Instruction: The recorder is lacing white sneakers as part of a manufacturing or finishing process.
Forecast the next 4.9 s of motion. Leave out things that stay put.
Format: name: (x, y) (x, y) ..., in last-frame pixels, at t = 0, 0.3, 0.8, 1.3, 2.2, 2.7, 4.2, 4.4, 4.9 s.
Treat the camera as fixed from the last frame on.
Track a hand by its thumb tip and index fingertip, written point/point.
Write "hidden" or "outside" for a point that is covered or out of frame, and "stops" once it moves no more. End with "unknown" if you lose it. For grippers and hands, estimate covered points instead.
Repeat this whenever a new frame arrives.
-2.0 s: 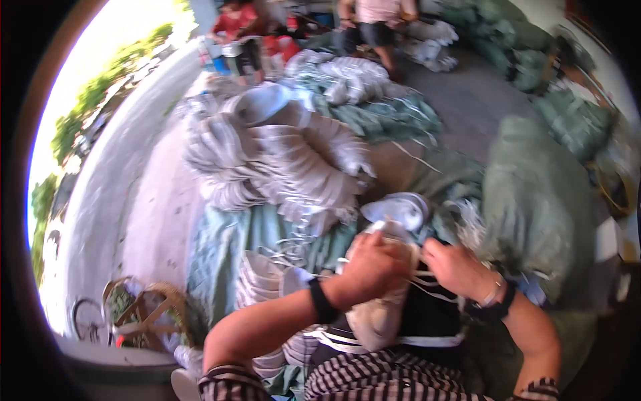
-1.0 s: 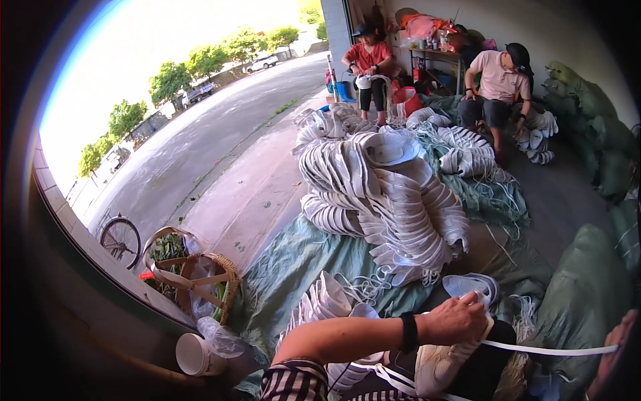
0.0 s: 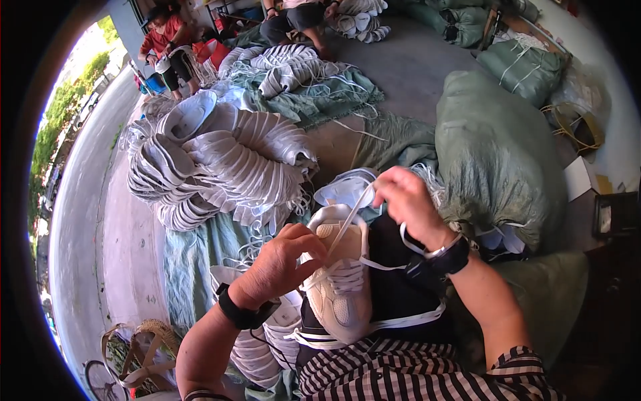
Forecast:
white shoelace: (353, 226) (377, 219) (429, 211) (494, 262) (339, 262) (344, 265) (341, 270) stops
left hand: (323, 265)/(322, 258) (346, 265)/(339, 256) (327, 271)/(322, 265) (386, 276)/(393, 264) (196, 245)/(202, 248) (313, 269)/(311, 278) (323, 264)/(322, 249) (327, 264)/(325, 255) (325, 229)/(328, 241)
right hand: (383, 188)/(379, 191) (427, 176)/(424, 182) (540, 130)/(540, 132) unknown

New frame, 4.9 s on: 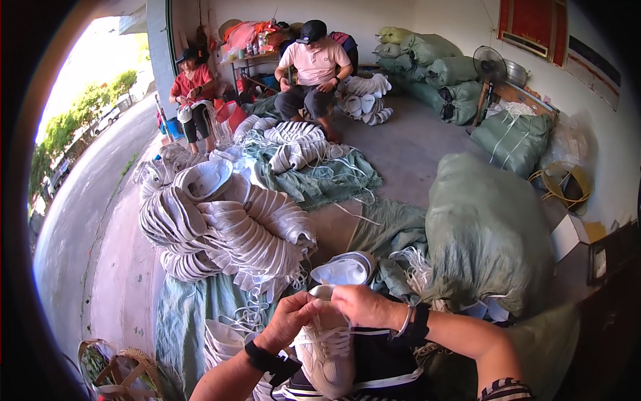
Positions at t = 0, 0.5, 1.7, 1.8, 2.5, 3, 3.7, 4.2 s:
white shoelace: (330, 338) (320, 336) (332, 323) (333, 324) (330, 328) (333, 330) (319, 331) (328, 335)
left hand: (318, 300)/(320, 311) (317, 307)/(320, 306) (244, 297)/(258, 294) (236, 295)/(250, 289) (306, 330)/(298, 324) (302, 333)/(300, 332) (196, 288)/(198, 277) (303, 327)/(302, 331)
right hand: (337, 303)/(337, 305) (314, 316)/(319, 313) (392, 283)/(390, 281) (378, 293)/(374, 288) (359, 315)/(362, 315) (354, 315)/(361, 316) (353, 316)/(359, 316) (351, 315)/(352, 311)

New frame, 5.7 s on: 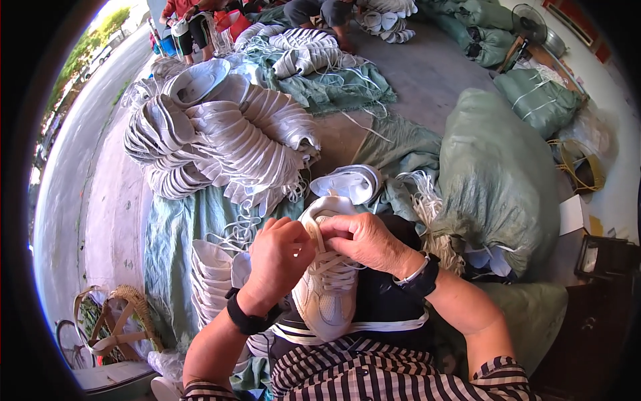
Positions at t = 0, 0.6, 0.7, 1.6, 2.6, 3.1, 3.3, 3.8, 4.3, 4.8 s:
white sneaker upper: (327, 271) (324, 269) (327, 267) (327, 269) (314, 272) (237, 271) (229, 275) (223, 238) (282, 243) (293, 245)
white sneaker upper: hidden hidden hidden hidden hidden (306, 295) (306, 295) (377, 277) (446, 143) (363, 263)
white shoelace: (334, 265) (337, 257) (341, 255) (335, 265) (315, 261) (203, 266) (196, 266) (192, 243) (253, 222) (297, 223)
left hand: (312, 238)/(302, 239) (307, 236)/(312, 250) (310, 239)/(313, 250) (303, 266)/(307, 262) (271, 213)/(280, 216) (214, 227)/(231, 224) (212, 229)/(231, 222) (237, 257)/(218, 226) (228, 232)/(248, 219) (255, 213)/(267, 214)
right hand: (328, 242)/(317, 233) (389, 199)/(389, 199) (403, 204)/(405, 203) (365, 273)/(364, 282) (342, 266)/(338, 283) (331, 249)/(322, 249) (320, 246)/(316, 239) (393, 225)/(368, 201) (525, 158)/(524, 133) (418, 196)/(396, 170)

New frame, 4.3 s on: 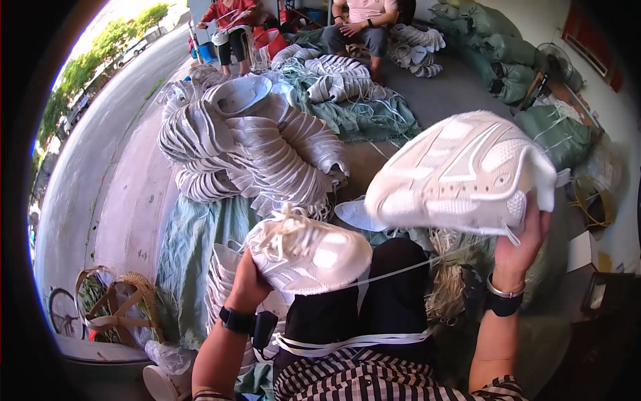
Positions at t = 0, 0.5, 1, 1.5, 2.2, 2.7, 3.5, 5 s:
white sneaker upper: (463, 178) (391, 270) (338, 279) (342, 285) (352, 282) stops
white shoelace: (285, 233) (325, 239) hidden hidden hidden hidden hidden hidden
left hand: (261, 238)/(281, 230) (287, 225)/(298, 228) (300, 223)/(315, 231) (343, 268)/(322, 232) (353, 263)/(343, 230) (354, 265)/(342, 228) (358, 269)/(344, 230) (370, 276)/(342, 226)
right hand: (528, 193)/(529, 172) (437, 222)/(420, 199) (356, 231)/(353, 227) (355, 237)/(359, 233) (371, 259)/(373, 258) (377, 236)/(374, 247) (381, 227)/(380, 229) (374, 252)/(378, 249)

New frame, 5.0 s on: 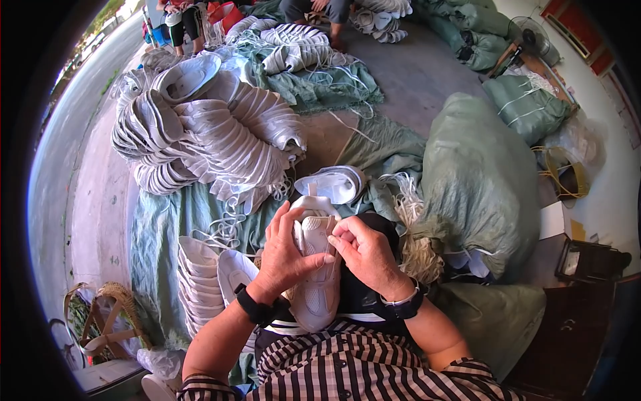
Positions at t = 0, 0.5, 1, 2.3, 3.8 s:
white shoelace: hidden hidden hidden (340, 323) (411, 260)
left hand: (333, 262)/(299, 210) (348, 292)/(310, 209) (335, 273)/(319, 215) (288, 255)/(280, 224) (321, 285)/(325, 255)
right hand: (334, 237)/(338, 233) (347, 239)/(347, 238) (344, 203)/(334, 213) (360, 322)/(362, 320) (313, 227)/(304, 223)

